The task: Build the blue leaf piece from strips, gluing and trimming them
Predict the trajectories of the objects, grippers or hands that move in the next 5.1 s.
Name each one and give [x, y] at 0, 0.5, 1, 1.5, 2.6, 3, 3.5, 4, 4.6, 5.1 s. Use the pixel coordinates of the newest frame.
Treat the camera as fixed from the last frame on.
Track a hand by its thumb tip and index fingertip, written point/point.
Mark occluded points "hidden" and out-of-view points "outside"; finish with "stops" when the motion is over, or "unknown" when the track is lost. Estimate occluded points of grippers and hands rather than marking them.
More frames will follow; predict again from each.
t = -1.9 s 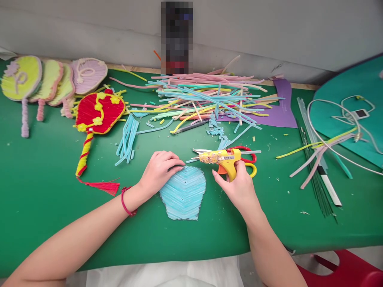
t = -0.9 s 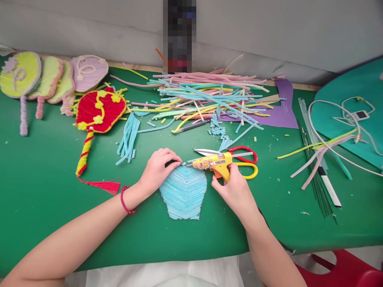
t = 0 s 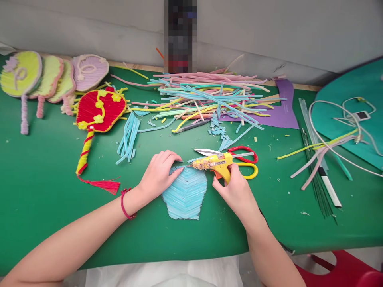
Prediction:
yellow hot glue gun: [218, 163] [219, 163] [220, 163] [222, 163] [229, 161] [229, 161] [230, 161] [230, 161] [254, 155] [253, 157]
left hand: [182, 168]/[181, 162] [181, 168]/[180, 163] [182, 168]/[181, 163] [181, 168]/[180, 163] [177, 159]/[180, 159] [178, 159]/[179, 161] [184, 163]/[185, 164] [181, 165]/[185, 166] [179, 174]/[184, 165] [194, 209]/[188, 178]
right hand: [216, 177]/[222, 172] [217, 177]/[223, 171] [219, 177]/[224, 172] [219, 177]/[226, 172] [220, 175]/[231, 170] [220, 176]/[231, 170] [221, 175]/[231, 170] [221, 175]/[231, 170] [247, 160]/[255, 163] [211, 180]/[206, 174]

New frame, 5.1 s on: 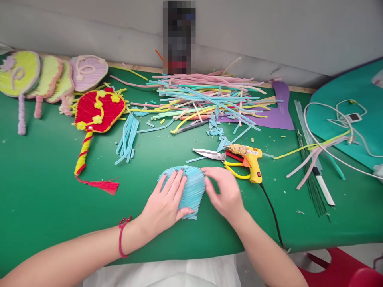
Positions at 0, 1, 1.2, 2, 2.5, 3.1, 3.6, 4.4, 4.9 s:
yellow hot glue gun: [249, 157] [249, 157] [249, 157] [249, 157] [249, 157] [268, 152] [266, 157] stops
left hand: [193, 209]/[187, 178] [192, 207]/[185, 179] [193, 207]/[190, 178] [195, 210]/[195, 179] [190, 200]/[191, 175] [176, 175]/[180, 166] [181, 167]/[184, 163] [183, 166]/[183, 166] [183, 166]/[182, 168]
right hand: [209, 180]/[204, 174] [191, 191]/[190, 177] [200, 183]/[198, 171] [205, 179]/[202, 169] [256, 157]/[271, 151] [266, 156]/[277, 150] [199, 170]/[192, 169] [193, 168]/[188, 167] [192, 168]/[188, 168]

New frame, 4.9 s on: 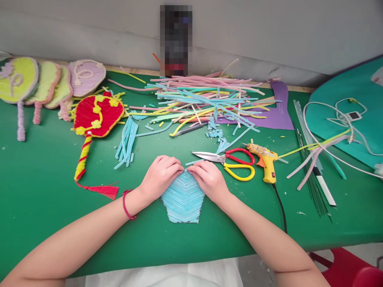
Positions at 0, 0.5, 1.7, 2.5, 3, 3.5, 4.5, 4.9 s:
left hand: [182, 170]/[182, 171] [183, 170]/[182, 171] [188, 190]/[192, 176] [181, 172]/[184, 170] [181, 172]/[183, 171] [189, 189]/[194, 183] [181, 172]/[183, 168] [188, 166]/[187, 164]
right hand: [192, 171]/[188, 171] [192, 171]/[187, 170] [202, 167]/[195, 163] [192, 172]/[188, 171] [192, 172]/[188, 171] [200, 166]/[195, 162] [201, 166]/[195, 163] [209, 168]/[203, 162]

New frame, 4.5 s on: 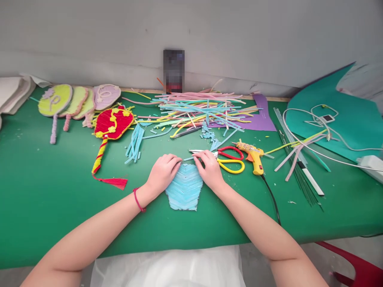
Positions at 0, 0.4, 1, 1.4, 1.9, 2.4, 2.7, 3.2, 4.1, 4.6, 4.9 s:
long light blue pipe cleaner: [214, 151] [214, 149] [207, 149] [198, 138] [207, 153] [215, 162] [219, 172] [220, 171] [216, 169] [213, 173] [215, 175]
left hand: [180, 164]/[182, 162] [186, 161]/[185, 159] [174, 147]/[174, 150] [170, 143]/[170, 145] [180, 159]/[178, 161] [177, 156]/[179, 157] [178, 162]/[174, 163] [181, 169]/[177, 164] [148, 144]/[151, 136] [160, 148]/[167, 150] [184, 159]/[184, 163]
right hand: [197, 158]/[192, 156] [203, 159]/[199, 156] [207, 157]/[204, 157] [206, 157]/[204, 157] [202, 164]/[201, 153] [201, 169]/[194, 162] [203, 167]/[196, 158] [206, 165]/[205, 166] [203, 165]/[204, 165] [200, 173]/[201, 173] [200, 174]/[201, 173]

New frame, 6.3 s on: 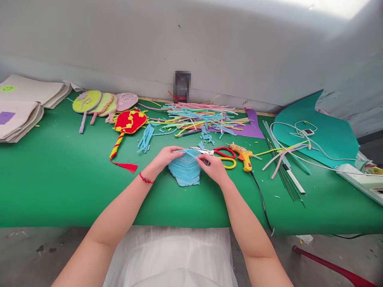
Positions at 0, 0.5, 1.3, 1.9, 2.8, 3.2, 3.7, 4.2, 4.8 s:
long light blue pipe cleaner: [209, 167] [209, 167] [212, 171] [212, 169] [212, 170] [213, 174] stops
right hand: [197, 160]/[197, 162] [197, 161]/[196, 164] [196, 162]/[197, 166] [196, 162]/[198, 166] [196, 163]/[197, 167] [193, 158]/[192, 155] [193, 156]/[190, 155] stops

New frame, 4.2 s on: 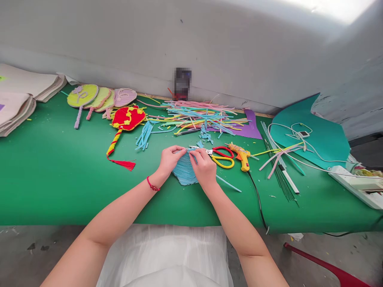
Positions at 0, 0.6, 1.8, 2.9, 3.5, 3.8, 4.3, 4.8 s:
blue pipe-cleaner leaf piece: [186, 167] [186, 166] [186, 170] [182, 165] [182, 171] [180, 169] stops
long light blue pipe cleaner: [213, 173] [212, 173] [214, 152] [213, 144] [208, 141] [213, 137] [218, 135] [209, 139]
right hand: [192, 155]/[189, 154] [192, 155]/[188, 152] [194, 152]/[193, 153] [198, 146]/[198, 151] [198, 144]/[192, 150] [196, 145]/[193, 152] [195, 146]/[193, 152] [199, 146]/[195, 153]

